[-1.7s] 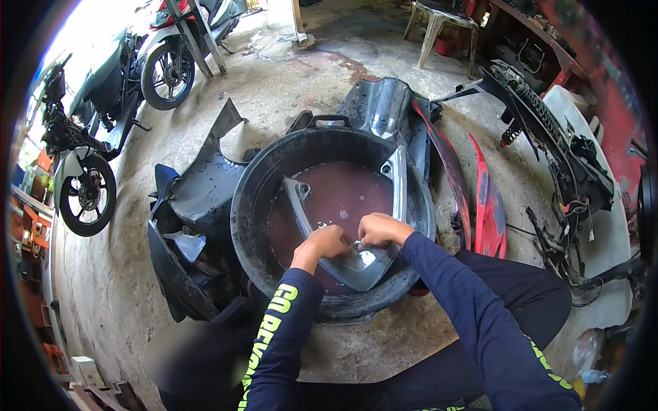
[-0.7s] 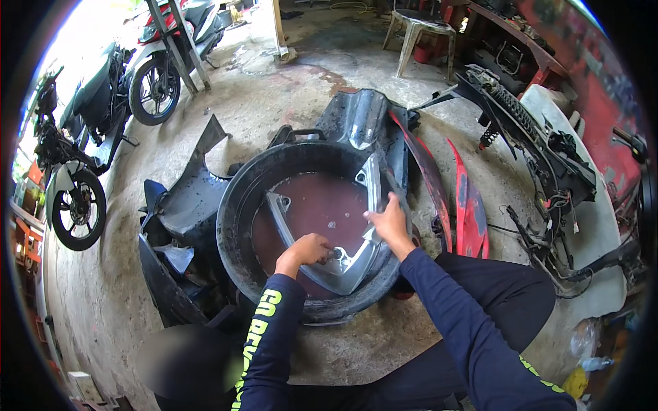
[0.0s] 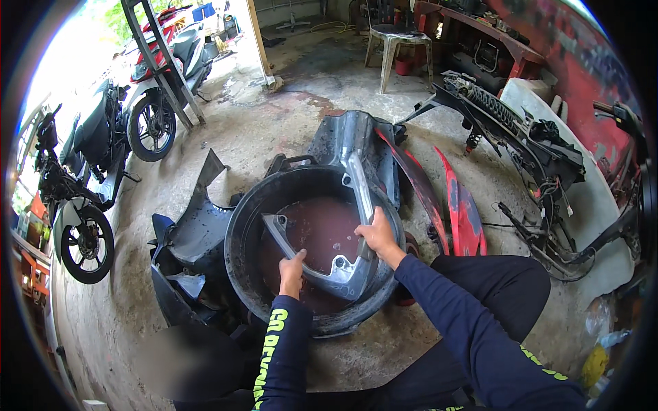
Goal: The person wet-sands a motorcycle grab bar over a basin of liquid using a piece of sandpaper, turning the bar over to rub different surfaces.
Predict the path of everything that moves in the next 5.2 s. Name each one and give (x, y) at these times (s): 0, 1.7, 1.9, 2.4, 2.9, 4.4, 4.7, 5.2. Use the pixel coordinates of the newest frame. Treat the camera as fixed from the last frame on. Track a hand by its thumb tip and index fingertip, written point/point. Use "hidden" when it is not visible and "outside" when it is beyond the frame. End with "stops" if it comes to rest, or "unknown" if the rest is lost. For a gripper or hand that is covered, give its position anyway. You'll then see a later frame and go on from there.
silver V-shaped motorcycle grab bar: (347, 285) (294, 277) (289, 277) (290, 279) (290, 287) (301, 262) (306, 261) (314, 265)
small gray piece of sandpaper: hidden (311, 245) (301, 236) (298, 233) (334, 229) (356, 190) (351, 212) (359, 215)
left hand: (305, 251)/(296, 256) (272, 243)/(259, 240) (268, 240)/(257, 241) (274, 246)/(253, 240) (261, 230)/(247, 232) (301, 211)/(292, 209) (308, 200)/(303, 200) (304, 189)/(302, 200)
right hand: (354, 227)/(364, 215) (309, 234)/(310, 230) (295, 226)/(290, 219) (301, 232)/(295, 227) (349, 239)/(336, 223) (363, 194)/(354, 183) (361, 217)/(350, 211) (368, 215)/(359, 209)

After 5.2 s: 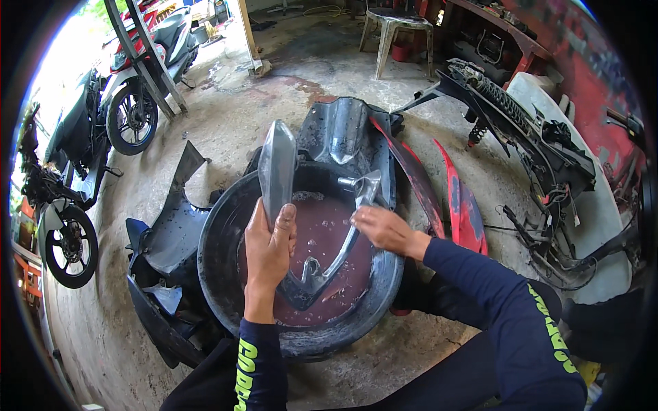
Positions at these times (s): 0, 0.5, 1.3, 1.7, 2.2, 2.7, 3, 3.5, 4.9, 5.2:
silver V-shaped motorcycle grab bar: (303, 291) (300, 290) (307, 285) (307, 281) (302, 282) (303, 280) (304, 280) (304, 279) (299, 279) (302, 274)
small gray piece of sandpaper: (357, 219) (359, 217) (359, 208) (374, 182) (353, 210) (343, 236) (354, 200) (357, 210) (357, 191) (360, 192)
left hand: (290, 199)/(289, 209) (304, 204)/(297, 212) (290, 192)/(289, 204) stops
right hand: (367, 220)/(357, 213) (372, 217)/(362, 208) (366, 233)/(355, 218) (366, 216)/(358, 201) (356, 234)/(348, 220) (358, 235)/(347, 225) (364, 210)/(351, 199) (361, 222)/(353, 205) (362, 207)/(357, 197) (363, 211)/(354, 202)

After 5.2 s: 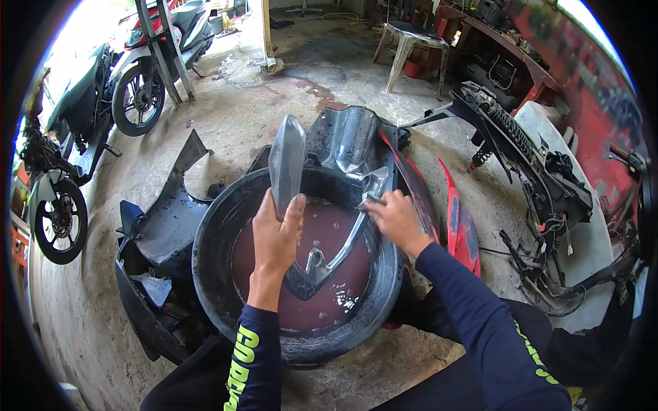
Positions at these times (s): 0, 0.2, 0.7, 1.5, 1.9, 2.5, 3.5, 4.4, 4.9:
small gray piece of sandpaper: (366, 206) (368, 200) (357, 224) (357, 221) (358, 231) (366, 207) (360, 228) (339, 251) (333, 257)
left hand: (304, 193)/(298, 202) (299, 194)/(293, 203) (298, 196)/(293, 205) (297, 196)/(293, 204) (304, 197)/(296, 205) (301, 198)/(295, 204) (303, 200)/(294, 205) (292, 196)/(288, 205) (290, 194)/(287, 205)
right hand: (367, 224)/(359, 215) (363, 222)/(357, 213) (364, 228)/(355, 220) (368, 225)/(359, 218) (373, 216)/(364, 209) (366, 223)/(360, 214) (371, 223)/(361, 218) (341, 258)/(335, 249) (347, 253)/(339, 243)

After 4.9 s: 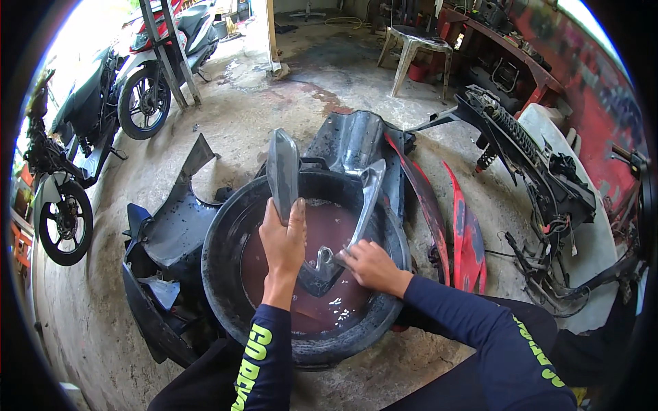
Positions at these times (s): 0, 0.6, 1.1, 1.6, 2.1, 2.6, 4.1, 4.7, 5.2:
small gray piece of sandpaper: (342, 258) (352, 249) (344, 260) (348, 251) (350, 249) (363, 219) (357, 234) (351, 243) (358, 231)
left hand: (302, 195)/(298, 206) (305, 195)/(301, 206) (306, 195)/(301, 207) (311, 194)/(305, 205) (313, 195)/(307, 206) (315, 191)/(308, 203) stops
right hand: (356, 254)/(347, 244) (360, 255)/(348, 245) (356, 263)/(347, 251) (359, 252)/(351, 241) (362, 253)/(353, 240) (377, 223)/(366, 213) (360, 253)/(352, 240) (364, 246)/(353, 233) (365, 243)/(354, 233)

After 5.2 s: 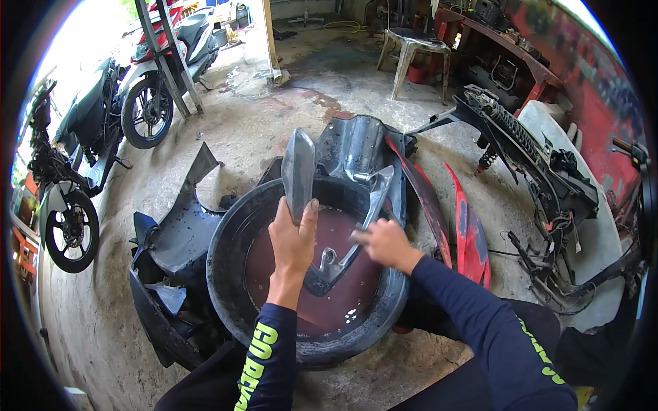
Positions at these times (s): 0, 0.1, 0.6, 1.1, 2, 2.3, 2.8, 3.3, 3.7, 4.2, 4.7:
silver V-shaped motorcycle grab bar: (323, 278) (320, 278) (317, 278) (317, 275) (314, 277) (315, 276) (314, 277) (315, 274) (316, 270) (312, 270) (310, 273)
small gray piece of sandpaper: (358, 235) (343, 260) (363, 230) (359, 240) (357, 236) (344, 259) (340, 256) (364, 225) (367, 219) (365, 219) (359, 225)
left hand: (315, 198)/(307, 207) (311, 199)/(304, 207) (319, 194)/(309, 202) (329, 198)/(317, 201) (323, 200)/(310, 205) (321, 198)/(309, 205) (322, 198)/(310, 203) (324, 195)/(313, 201) (339, 192)/(323, 194) (336, 187)/(322, 191) (331, 187)/(318, 195)
right hand: (365, 248)/(354, 238) (350, 268)/(338, 262) (371, 235)/(359, 227) (370, 242)/(358, 236) (365, 245)/(357, 234) (356, 260)/(344, 248) (355, 256)/(344, 243) (379, 220)/(367, 209) (382, 218)/(372, 210) (382, 212)/(369, 204) (378, 220)/(365, 210)

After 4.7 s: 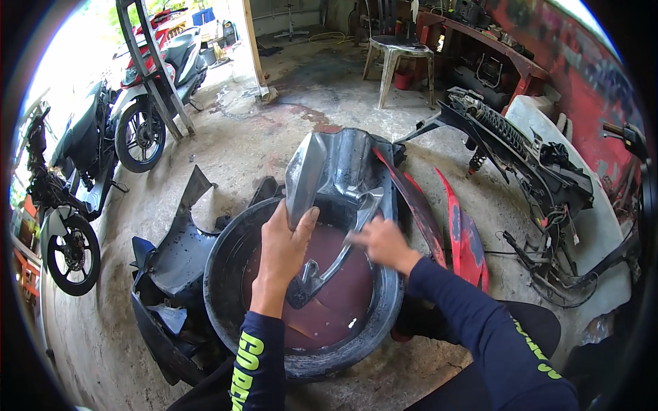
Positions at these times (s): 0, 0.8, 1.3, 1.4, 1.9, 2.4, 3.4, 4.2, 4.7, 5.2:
small gray piece of sandpaper: (353, 238) (363, 217) (355, 235) (333, 268) (333, 270) (355, 234) (368, 206) (357, 227) (363, 217) (369, 212)
right hand: (371, 233)/(357, 224) (367, 235)/(358, 223) (350, 256)/(342, 245) (339, 270)/(330, 261) (345, 271)/(331, 262) (369, 232)/(357, 220) (374, 219)/(366, 210) (371, 226)/(360, 218) (378, 219)/(363, 210) (376, 223)/(362, 211)

